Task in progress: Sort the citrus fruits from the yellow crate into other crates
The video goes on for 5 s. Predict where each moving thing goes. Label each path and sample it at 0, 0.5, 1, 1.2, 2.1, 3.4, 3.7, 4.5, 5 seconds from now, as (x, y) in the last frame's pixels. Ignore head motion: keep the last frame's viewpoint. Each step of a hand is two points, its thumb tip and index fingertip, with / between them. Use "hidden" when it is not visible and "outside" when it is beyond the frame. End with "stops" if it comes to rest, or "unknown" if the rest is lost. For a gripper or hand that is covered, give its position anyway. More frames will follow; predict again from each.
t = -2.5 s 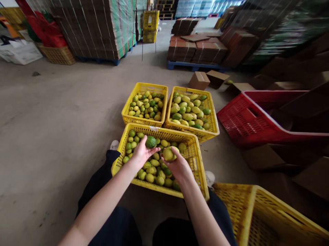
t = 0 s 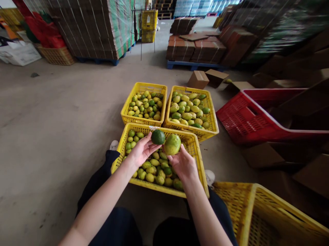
dark green citrus fruit: (158, 137) (160, 138) (160, 136) (158, 135) (156, 144) stops
large yellow-green citrus fruit: (172, 144) (172, 144) (172, 143) (173, 143) (182, 154) (176, 159) (176, 157) (173, 151) (171, 151)
left hand: (151, 133)/(156, 135) (157, 135)/(159, 136) (152, 135)/(156, 134) (151, 134)/(157, 132) (160, 149)/(162, 139) (153, 136)/(162, 144) (151, 136)/(159, 142) stops
right hand: (180, 143)/(173, 142) (176, 146)/(173, 141) (178, 145)/(175, 145) (179, 145)/(175, 143) (172, 155)/(177, 147) (176, 145)/(171, 148) (177, 146)/(172, 148) (177, 147)/(172, 144) (177, 147)/(171, 145)

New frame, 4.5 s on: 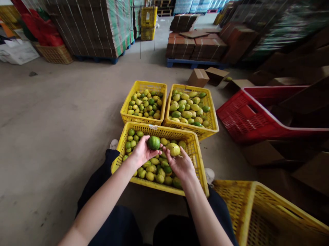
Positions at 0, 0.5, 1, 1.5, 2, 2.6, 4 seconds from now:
left hand: (150, 137)/(159, 140) (151, 137)/(159, 140) (163, 145)/(159, 134) (164, 144)/(161, 134) (155, 133)/(158, 140) (154, 138)/(161, 143) (153, 140)/(159, 142)
right hand: (177, 146)/(171, 143) (176, 146)/(171, 143) (171, 145)/(178, 139) (165, 149)/(175, 143) (173, 143)/(170, 145) (174, 142)/(169, 145) (172, 144)/(166, 146)

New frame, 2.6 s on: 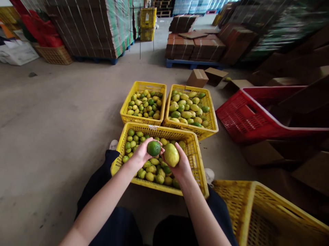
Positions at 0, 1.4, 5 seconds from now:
left hand: (153, 138)/(160, 144) (153, 140)/(159, 143) (151, 164)/(149, 154)

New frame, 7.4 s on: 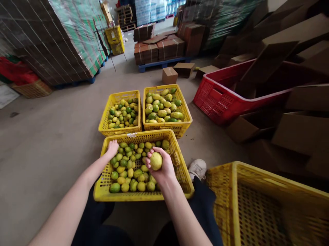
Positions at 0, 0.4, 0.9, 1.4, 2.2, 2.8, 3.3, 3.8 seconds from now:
yellow oval citrus fruit: (156, 161) (150, 161) (140, 164) (133, 168) (135, 160) (140, 158) (140, 159) (140, 165)
light green citrus fruit: (119, 144) (124, 143) (115, 165) (114, 167) (113, 158) (114, 156) (117, 158) (118, 160)
left hand: (121, 149)/(120, 146) (122, 146)/(127, 143) (112, 158)/(121, 156) (113, 156)/(117, 157) (109, 152)/(115, 150) (109, 150)/(118, 148) (114, 152)/(122, 151) (115, 153)/(121, 152)
right hand: (153, 148)/(155, 151) (147, 150)/(148, 152) (140, 153)/(137, 155) (134, 157)/(129, 160) (136, 156)/(132, 149) (141, 150)/(137, 152) (140, 151)/(136, 152) (140, 156)/(139, 156)

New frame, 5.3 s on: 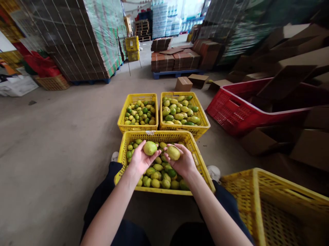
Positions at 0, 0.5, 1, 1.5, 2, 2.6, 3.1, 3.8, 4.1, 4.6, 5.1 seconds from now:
yellow oval citrus fruit: (173, 153) (167, 149) (167, 150) (168, 152) stops
left hand: (147, 141)/(155, 142) (144, 141)/(152, 141) (145, 140)/(152, 140) (144, 139)/(150, 141) (146, 141)/(155, 143) (148, 141)/(157, 144) (149, 142)/(158, 144) (148, 143)/(155, 145) (150, 143)/(158, 144) (150, 144)/(156, 146) (152, 144)/(160, 147)
right hand: (173, 146)/(170, 145) (168, 147)/(164, 145) (167, 146)/(162, 147) (165, 146)/(164, 147) stops

